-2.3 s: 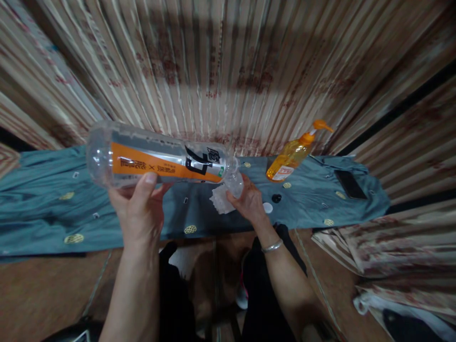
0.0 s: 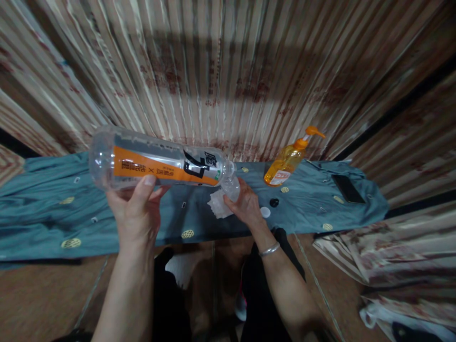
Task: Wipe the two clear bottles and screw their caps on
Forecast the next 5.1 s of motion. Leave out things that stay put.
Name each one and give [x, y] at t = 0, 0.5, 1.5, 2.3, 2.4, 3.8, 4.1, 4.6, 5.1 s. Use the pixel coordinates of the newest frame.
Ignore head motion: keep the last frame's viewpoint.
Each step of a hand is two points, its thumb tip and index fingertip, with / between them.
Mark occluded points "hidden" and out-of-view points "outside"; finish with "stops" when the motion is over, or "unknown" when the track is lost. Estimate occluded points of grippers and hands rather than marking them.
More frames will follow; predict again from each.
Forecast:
large clear bottle with orange label: [160, 162] [162, 163] [162, 163] [165, 165] [167, 167] [183, 175] [175, 176] stops
left hand: [162, 177]/[114, 143] [161, 176]/[123, 149] [164, 177]/[117, 150] [159, 176]/[138, 163] [157, 176]/[145, 166] [173, 190]/[186, 181] [169, 192]/[184, 182] [170, 194]/[187, 184] [181, 197]/[200, 190]

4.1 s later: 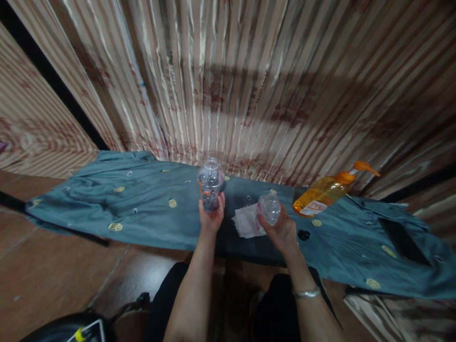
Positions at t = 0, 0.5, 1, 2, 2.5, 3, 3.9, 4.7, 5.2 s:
small clear bottle with pink label: [269, 208] [269, 209] [271, 208] [261, 219] [240, 212] [232, 208] [246, 202] [249, 203] [250, 204]
white tissue: [248, 221] [248, 221] [248, 221] [248, 221] [248, 221] [254, 219] [266, 197] [252, 180] [267, 204]
left hand: [201, 198]/[216, 192] [202, 200]/[217, 194] [211, 205]/[229, 202] [266, 238]/[259, 214] [252, 225]/[243, 218] [242, 220]/[232, 211] [254, 213]/[243, 203] [247, 199]/[245, 194] [254, 218]/[246, 206]
right hand: [261, 214]/[272, 202] [260, 214]/[272, 202] [262, 213]/[273, 202] [260, 224]/[260, 207] [269, 204]/[270, 192] [261, 211]/[260, 203] [264, 190]/[259, 187] [241, 208]/[233, 206] [254, 190]/[254, 198]

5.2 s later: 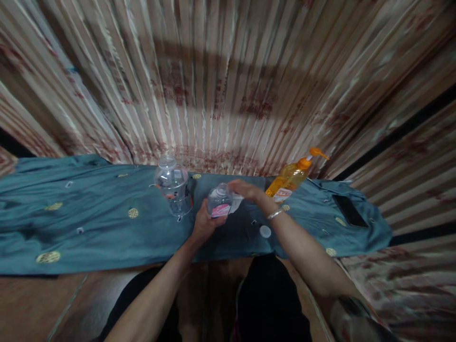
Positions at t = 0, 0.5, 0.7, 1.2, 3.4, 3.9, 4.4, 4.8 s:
white tissue: [236, 200] [239, 216] [239, 217] [236, 219] [233, 222] stops
black bottle cap: [273, 221] [272, 220] [271, 220] [233, 185] [218, 191] stops
right hand: [223, 187]/[224, 195] [259, 214]/[259, 202] [275, 226]/[267, 217] [233, 192]/[228, 182] [219, 194]/[220, 188] stops

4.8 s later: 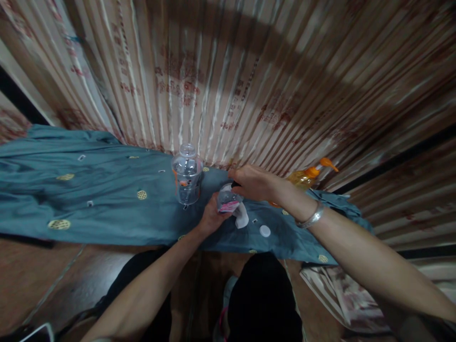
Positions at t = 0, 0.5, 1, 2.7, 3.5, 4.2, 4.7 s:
small clear bottle with pink label: [228, 200] [229, 200] [229, 199] [231, 198] [228, 194] stops
white tissue: [242, 216] [242, 216] [242, 216] [240, 211] [234, 218] [234, 223] [240, 205]
black bottle cap: [235, 184] [235, 183] [237, 183] [238, 182] [234, 177] [230, 172] [234, 173]
right hand: [232, 189]/[232, 182] [231, 187]/[237, 184] [246, 177]/[245, 170] [246, 189]/[228, 199] [238, 195]/[221, 202] [238, 203]/[227, 213] [230, 213]/[224, 205]

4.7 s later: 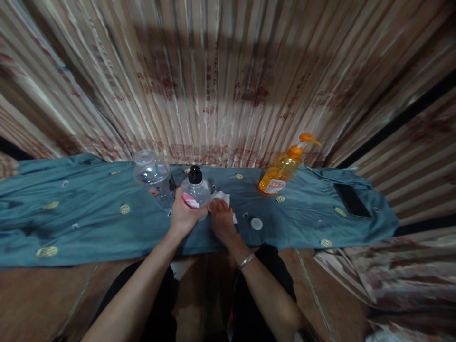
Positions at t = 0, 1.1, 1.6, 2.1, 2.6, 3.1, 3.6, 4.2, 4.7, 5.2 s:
small clear bottle with pink label: [195, 194] [212, 185] [235, 187] [269, 194] [275, 196] [281, 193] [268, 199] stops
white tissue: [222, 203] [213, 225] stops
black bottle cap: [195, 174] [211, 162] [237, 169] [276, 177] [289, 176] stops
white bottle cap: [256, 223] [256, 223] [256, 223] [256, 223] [256, 223] [256, 223] [256, 223] [251, 224] [174, 179] [130, 165]
left hand: [208, 203]/[191, 189] [224, 190]/[209, 182] [248, 197]/[232, 186] [272, 205]/[263, 182] [269, 219]/[266, 190] [272, 218]/[271, 189] [234, 226]/[233, 201] [165, 215]/[147, 190] [171, 195]/[135, 174] [169, 195]/[147, 174]
right hand: [215, 213]/[209, 205] [253, 222]/[254, 208] [235, 209]/[241, 195] [269, 206]/[269, 202] [270, 207]/[274, 201] [271, 203]/[280, 195] [266, 223]/[276, 212] [253, 228]/[249, 221] [169, 185]/[178, 172] [144, 169]/[133, 164]

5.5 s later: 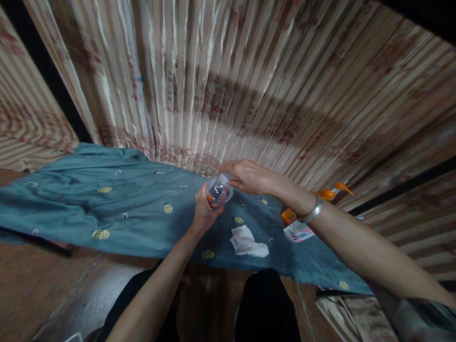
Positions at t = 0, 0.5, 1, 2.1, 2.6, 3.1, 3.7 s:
left hand: [221, 205]/[210, 183] [222, 206]/[211, 184] [222, 206]/[211, 184] [221, 206]/[211, 185] [223, 203]/[204, 178] [220, 208]/[196, 182] [220, 249]/[210, 227]
right hand: [229, 182]/[222, 181] [219, 181]/[229, 177] [221, 184]/[231, 178] [220, 182]/[225, 178] [212, 175]/[217, 164] [230, 207]/[235, 189] [255, 255]/[256, 238]

